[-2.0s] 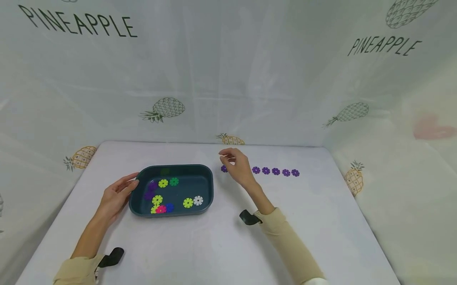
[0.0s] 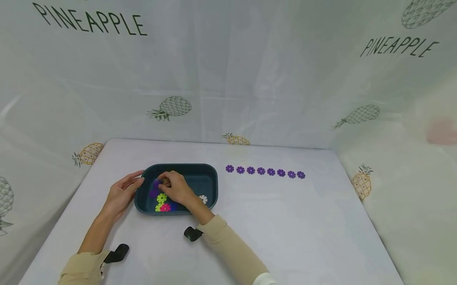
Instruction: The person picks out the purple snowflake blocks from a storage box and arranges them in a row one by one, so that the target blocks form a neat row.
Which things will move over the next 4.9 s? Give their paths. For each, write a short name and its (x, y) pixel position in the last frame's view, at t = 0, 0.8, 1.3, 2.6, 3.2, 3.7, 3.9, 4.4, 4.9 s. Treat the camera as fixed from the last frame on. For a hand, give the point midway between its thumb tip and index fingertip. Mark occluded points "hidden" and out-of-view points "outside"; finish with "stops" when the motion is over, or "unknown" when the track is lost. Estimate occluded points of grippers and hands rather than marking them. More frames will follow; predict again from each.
purple snowflake block: (154, 193) (155, 195) (160, 191) (203, 170) (229, 163) (249, 163) (258, 162) (281, 163) (298, 167)
right hand: (156, 185) (150, 199) (157, 195) (203, 170) (230, 163) (251, 163) (261, 162) (285, 163) (304, 167)

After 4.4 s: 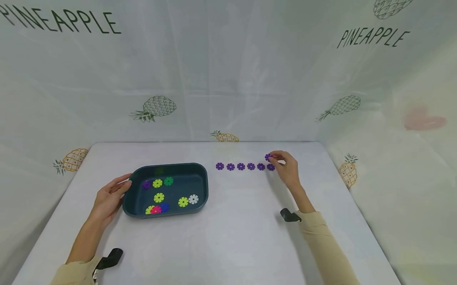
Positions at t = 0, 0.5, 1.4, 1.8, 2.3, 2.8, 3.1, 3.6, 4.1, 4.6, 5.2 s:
purple snowflake block: (268, 158) (286, 160) (300, 166) stops
right hand: (273, 157) (291, 161) (307, 166) (306, 169) (299, 163) (282, 159) (270, 158) (246, 159) (219, 161) (192, 166) (170, 172)

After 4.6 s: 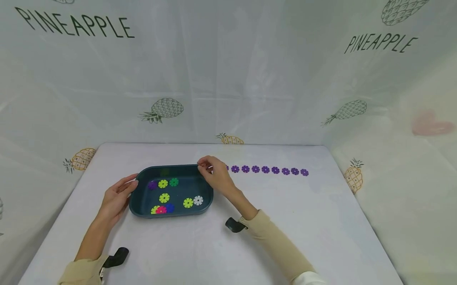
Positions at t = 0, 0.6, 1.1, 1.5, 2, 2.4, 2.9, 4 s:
purple snowflake block: (152, 184) (152, 184) (152, 184) (152, 184) (152, 184) (152, 186) (155, 188) (182, 178)
right hand: (198, 167) (176, 173) (159, 178) (154, 179) (148, 182) (148, 188) (152, 189) (179, 180)

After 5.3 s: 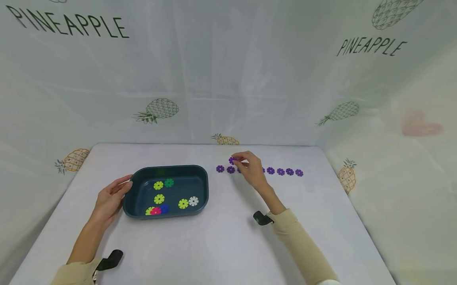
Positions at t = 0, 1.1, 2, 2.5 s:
purple snowflake block: (233, 160) (275, 165) (304, 169) (308, 172)
right hand: (234, 160) (280, 166) (311, 168) (315, 171)

